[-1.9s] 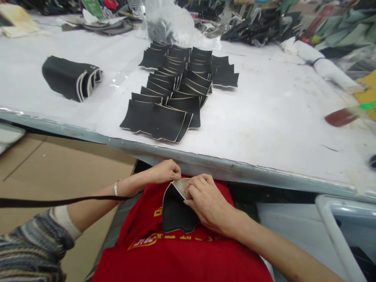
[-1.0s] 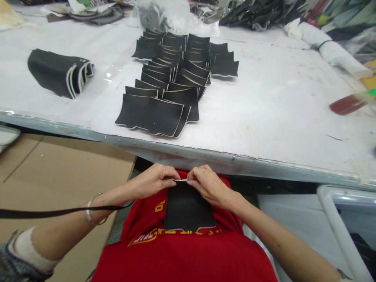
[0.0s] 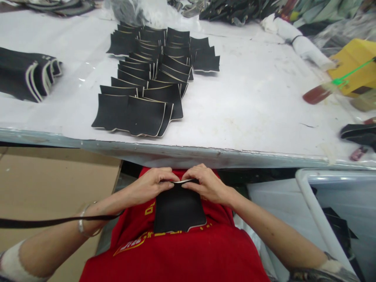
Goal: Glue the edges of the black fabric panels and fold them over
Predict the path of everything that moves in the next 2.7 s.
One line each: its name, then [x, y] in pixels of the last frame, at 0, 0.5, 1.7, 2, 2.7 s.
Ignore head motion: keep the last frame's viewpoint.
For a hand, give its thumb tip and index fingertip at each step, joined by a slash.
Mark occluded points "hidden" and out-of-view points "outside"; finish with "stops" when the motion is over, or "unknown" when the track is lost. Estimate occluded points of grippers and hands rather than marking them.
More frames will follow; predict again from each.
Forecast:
left hand: [176, 183]/[180, 188] [183, 184]/[181, 188] [179, 175]/[180, 180] [177, 176]/[176, 181] [152, 159]/[149, 167]
right hand: [182, 186]/[183, 184] [186, 184]/[187, 185] [189, 178]/[192, 184] stops

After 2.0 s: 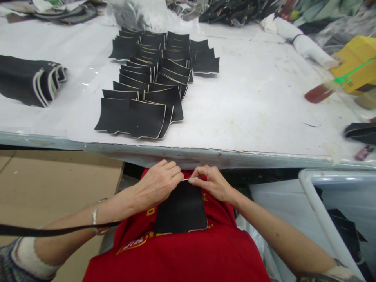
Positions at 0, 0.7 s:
left hand: [178, 177]/[176, 183] [153, 161]/[150, 169]

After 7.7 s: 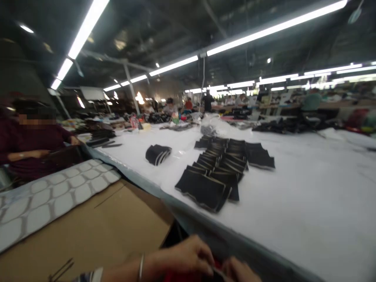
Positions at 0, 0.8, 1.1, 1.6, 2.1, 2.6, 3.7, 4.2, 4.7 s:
black fabric panel: [216, 277] outside outside outside outside outside outside outside outside
left hand: [214, 274]/[214, 269] [216, 258]/[206, 273] [211, 265]/[205, 271] [211, 269]/[211, 275] [210, 266]/[210, 272] [215, 271]/[214, 276] [226, 277]/outside [228, 277]/outside [226, 277]/outside
right hand: [219, 253]/[217, 253] [224, 275]/[227, 281] outside [225, 277]/outside [225, 274]/[227, 279] [225, 273]/[229, 279] outside outside outside

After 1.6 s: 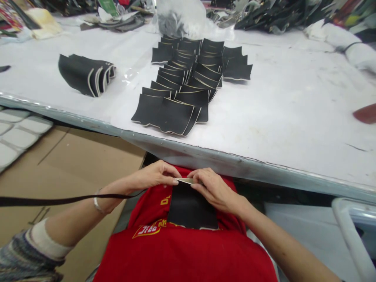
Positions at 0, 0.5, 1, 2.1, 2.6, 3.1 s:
left hand: [180, 184]/[182, 186] [180, 182]/[181, 184] [184, 184]/[183, 186] [193, 183]/[194, 186] stops
right hand: [192, 185]/[194, 188] [193, 182]/[194, 185] [193, 181]/[195, 184] [196, 187]/[197, 186] [197, 186]/[198, 187] [203, 185]/[206, 188]

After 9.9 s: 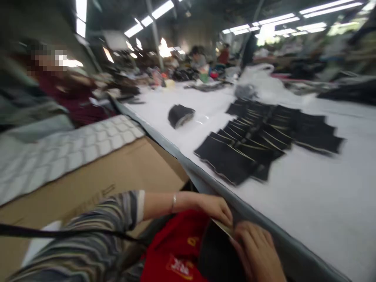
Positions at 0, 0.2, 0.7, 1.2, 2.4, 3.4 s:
black fabric panel: [219, 252] [219, 263] [223, 264] [223, 261] [227, 267] [225, 270]
left hand: [230, 231]/[227, 234] [226, 223]/[225, 231] [229, 220]/[224, 228] [218, 228]/[220, 233] [234, 236]/[236, 249] [241, 247]/[237, 253]

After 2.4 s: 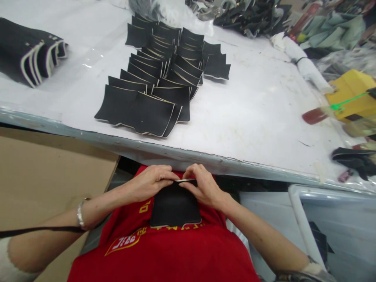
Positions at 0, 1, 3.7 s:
black fabric panel: [176, 204] [176, 206] outside
left hand: [175, 180]/[180, 186] [183, 182]/[182, 187] outside
right hand: [181, 183]/[184, 179] [185, 187]/[185, 184] [194, 131]/[191, 128]

